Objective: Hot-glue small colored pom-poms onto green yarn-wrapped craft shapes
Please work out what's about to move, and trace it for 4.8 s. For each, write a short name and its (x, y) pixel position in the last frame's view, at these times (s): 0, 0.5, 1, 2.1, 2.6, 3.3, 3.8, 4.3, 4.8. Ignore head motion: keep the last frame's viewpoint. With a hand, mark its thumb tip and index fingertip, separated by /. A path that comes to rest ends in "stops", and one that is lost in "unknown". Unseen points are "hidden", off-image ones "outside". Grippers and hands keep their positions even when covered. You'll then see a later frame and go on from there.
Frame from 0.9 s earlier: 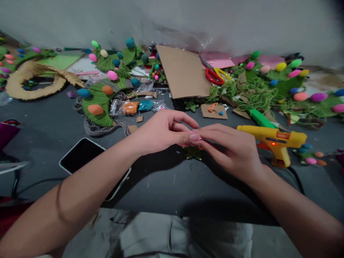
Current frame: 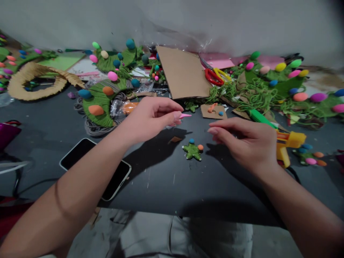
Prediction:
small clear plastic bag of pink clay: (174, 120) (184, 129) (171, 119) (172, 125) (169, 121) (181, 137) (170, 118) (169, 114) hidden
small piece of pink clay: (187, 115) (201, 125) hidden (206, 131) (206, 131) (199, 136) (198, 138) (196, 140) (215, 123)
left hand: (184, 115)/(184, 115) (195, 126)/(191, 126) (176, 113)/(174, 114) (174, 135)/(175, 116) (173, 132)/(172, 104) (195, 153)/(192, 130) (179, 130)/(177, 103) (183, 155)/(206, 121) (180, 121)/(188, 107)
right hand: (210, 130)/(208, 129) (209, 126)/(206, 128) (209, 130)/(210, 132) (204, 134)/(200, 132) (204, 134)/(201, 132) (202, 140)/(194, 135) (210, 130)/(204, 127) (194, 145)/(187, 129) (215, 126)/(206, 120)

